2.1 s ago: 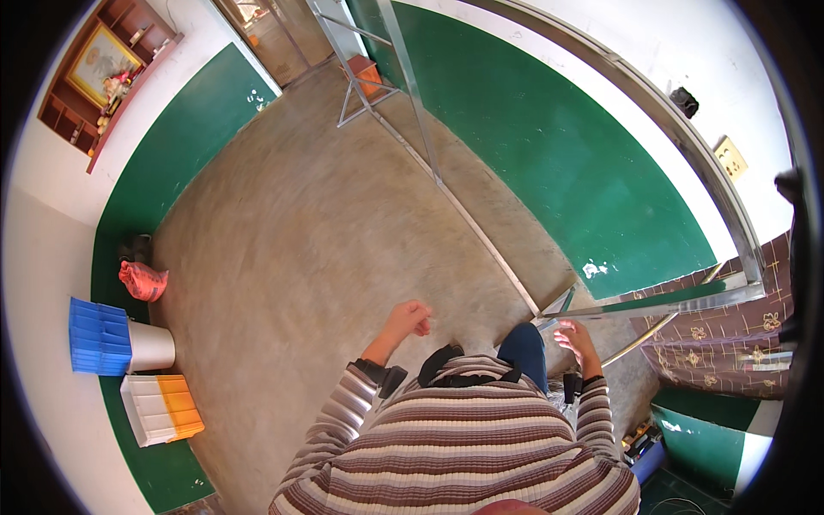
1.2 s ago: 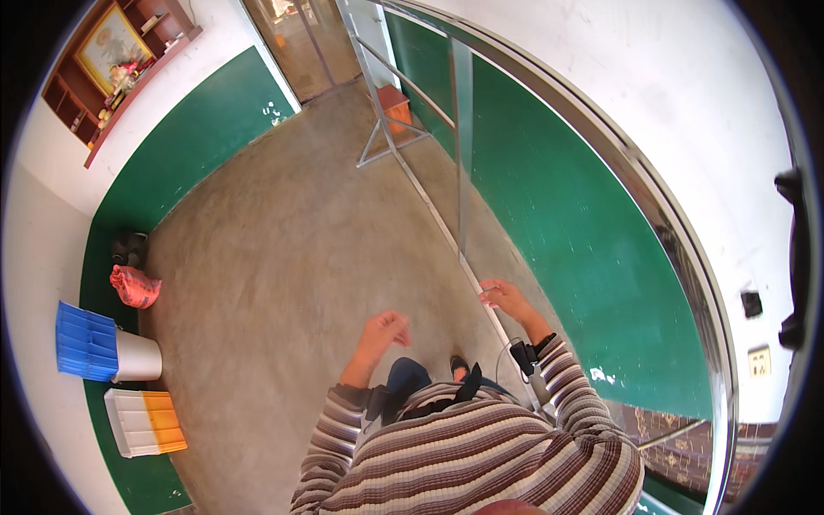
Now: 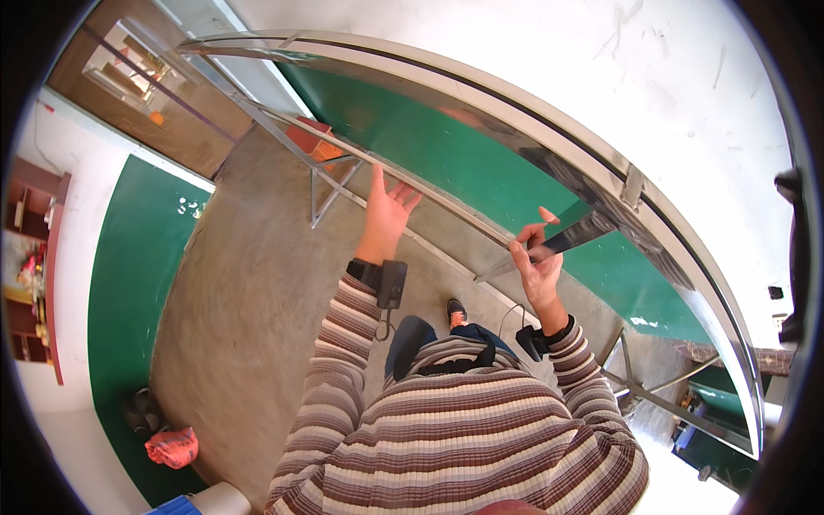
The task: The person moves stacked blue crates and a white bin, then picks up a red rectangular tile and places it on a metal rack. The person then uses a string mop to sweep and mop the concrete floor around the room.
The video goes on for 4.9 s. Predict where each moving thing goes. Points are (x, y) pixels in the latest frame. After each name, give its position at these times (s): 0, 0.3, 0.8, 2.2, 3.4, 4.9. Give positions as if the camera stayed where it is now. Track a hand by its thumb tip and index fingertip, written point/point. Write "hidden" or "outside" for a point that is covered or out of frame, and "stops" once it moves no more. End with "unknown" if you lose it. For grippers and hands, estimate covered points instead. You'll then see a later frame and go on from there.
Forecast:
metal clothes rack: (541, 251) (558, 272) (558, 312) (339, 382) (327, 378) (255, 474)
left hand: (375, 166)/(391, 176) (395, 152)/(396, 166) (397, 197)/(388, 210) (214, 334)/(209, 350) (232, 332)/(225, 345) outside
right hand: (513, 245)/(538, 213) (539, 244)/(552, 230) (544, 302)/(559, 287) (272, 462)/(276, 464) (275, 447)/(279, 445) outside

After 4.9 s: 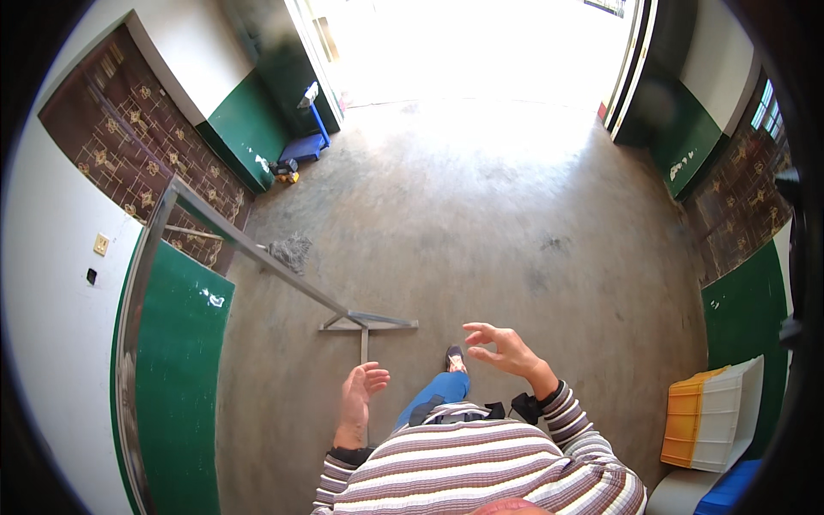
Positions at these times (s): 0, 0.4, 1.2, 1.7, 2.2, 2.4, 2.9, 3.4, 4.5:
gray string mop with wooden handle: (221, 238) (221, 238) (221, 238) (221, 238) (221, 238) (221, 238) (221, 238) (207, 219) (148, 375)
left hand: (358, 369)/(376, 364) (391, 218)/(405, 225) (292, 189)/(304, 193) (233, 185)/(246, 180) (194, 232)/(202, 224) (183, 250)/(188, 240) (163, 264)/(168, 256) (165, 281)/(169, 275) (95, 353)/(98, 359)
right hand: (471, 353)/(468, 328) (481, 221)/(477, 210) (331, 125)/(326, 141) (269, 136)/(268, 153) (200, 196)/(201, 211) (194, 208)/(196, 221) (174, 216)/(176, 214) (188, 220)/(193, 218) (145, 371)/(145, 371)

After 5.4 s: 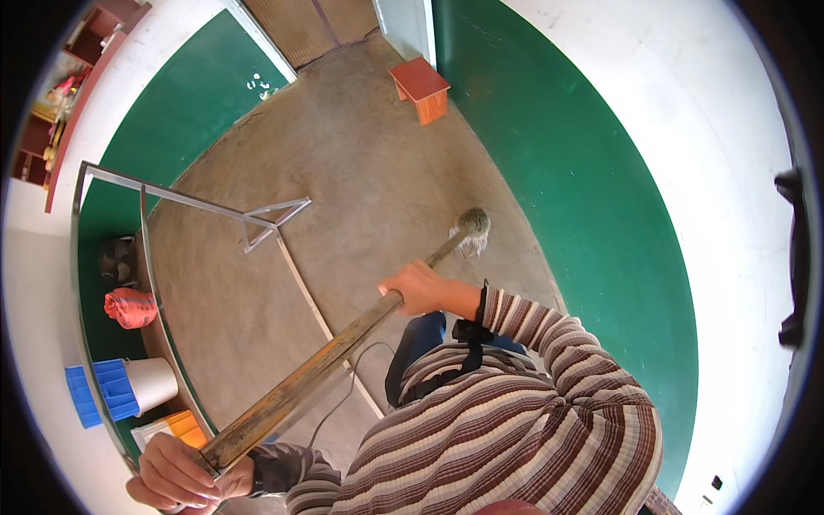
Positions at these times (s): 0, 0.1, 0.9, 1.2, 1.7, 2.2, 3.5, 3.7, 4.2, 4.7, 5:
gray string mop with wooden handle: (384, 306) (380, 298) (364, 172) (382, 152) (444, 174) (503, 262) (390, 171) (419, 205) (492, 334) (477, 269) (436, 180)
left hand: outside/(178, 509) outside/(163, 497) (259, 126)/(266, 142) (281, 76)/(281, 93) (384, 48)/(379, 64) (499, 132)/(485, 140) (289, 42)/(278, 60) (349, 59)/(336, 75) (540, 253)/(521, 255) (495, 132)/(471, 142) (374, 38)/(355, 60)
right hand: (395, 307)/(395, 296) (384, 294)/(384, 285) (350, 166)/(357, 162) (372, 139)/(376, 136) (445, 158)/(450, 154) (503, 249)/(505, 247) (362, 150)/(365, 146) (403, 187)/(405, 181) (500, 328)/(505, 330) (476, 250)/(483, 253) (423, 162)/(428, 160)

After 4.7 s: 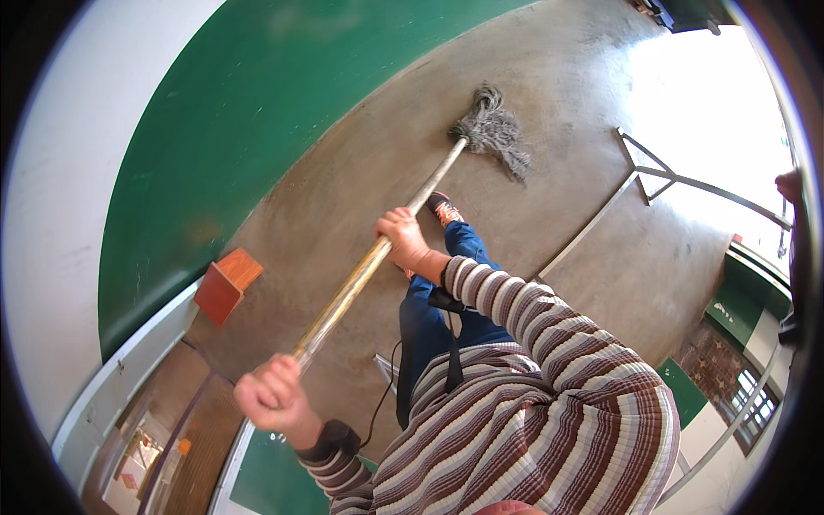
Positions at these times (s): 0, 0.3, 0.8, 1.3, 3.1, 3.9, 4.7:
gray string mop with wooden handle: (402, 223) (298, 306) (298, 316) (372, 181) (446, 147) (586, 103) (388, 174)
left hand: (241, 383)/(269, 403) (231, 492)/(259, 498) (267, 505)/(289, 507) (269, 364)/(283, 373) (316, 285)/(302, 267) (545, 129)/(539, 117) (191, 287)/(183, 268)
right hand: (380, 244)/(381, 237) (300, 334)/(296, 332) (305, 363)/(302, 363) (359, 237)/(354, 232) (399, 197)/(396, 188) (570, 111)/(573, 105) (321, 217)/(316, 206)

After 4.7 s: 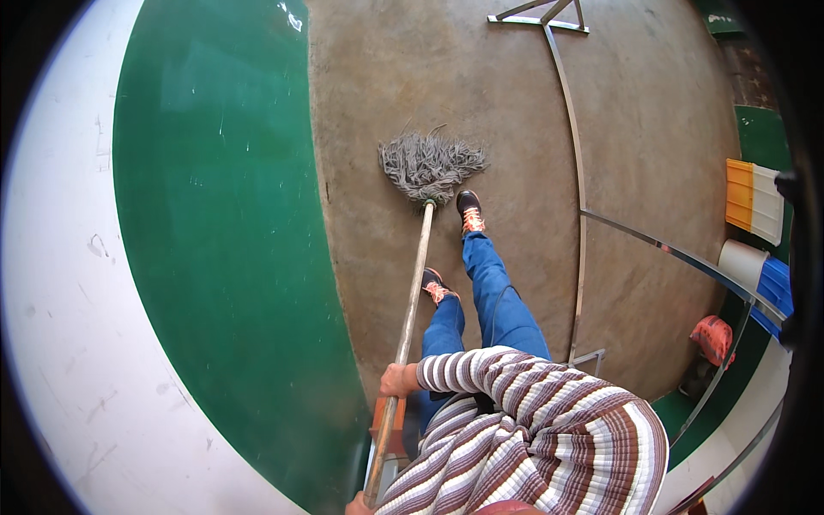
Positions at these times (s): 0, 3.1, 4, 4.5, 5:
gray string mop with wooden handle: (409, 322) outside outside outside outside
left hand: (379, 491)/(368, 486) (364, 10)/(341, 27) outside outside outside
right hand: (403, 396)/(395, 393) outside (362, 4)/(360, 7) outside outside

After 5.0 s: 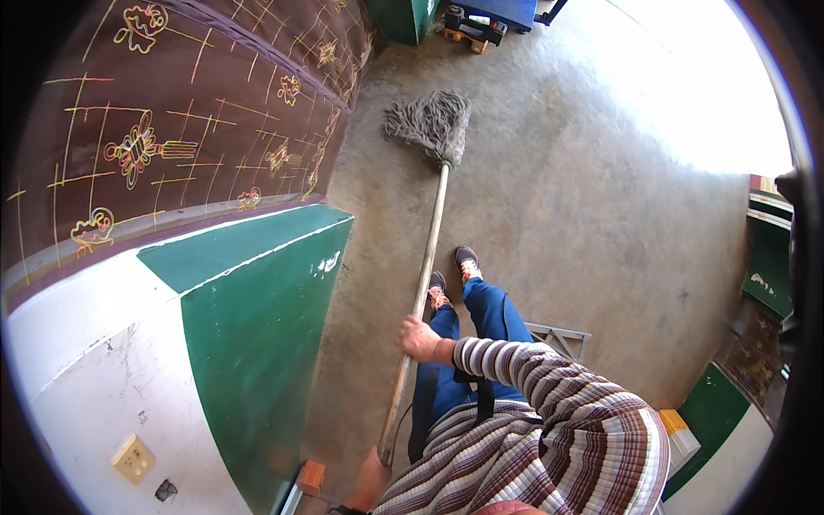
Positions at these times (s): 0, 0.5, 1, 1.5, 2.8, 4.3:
gray string mop with wooden handle: (424, 283) (469, 234) (569, 125) (505, 194) (635, 222) (661, 304)
left hand: (387, 463)/(380, 451) (398, 426)/(393, 414) (525, 190)/(520, 180) (391, 326)/(386, 306) (575, 237)/(574, 228) (662, 300)/(656, 295)
right hand: (409, 349)/(407, 345) (442, 308)/(439, 303) (556, 132)/(556, 129) (460, 231)/(459, 228) (611, 219)/(610, 218) (645, 295)/(638, 285)

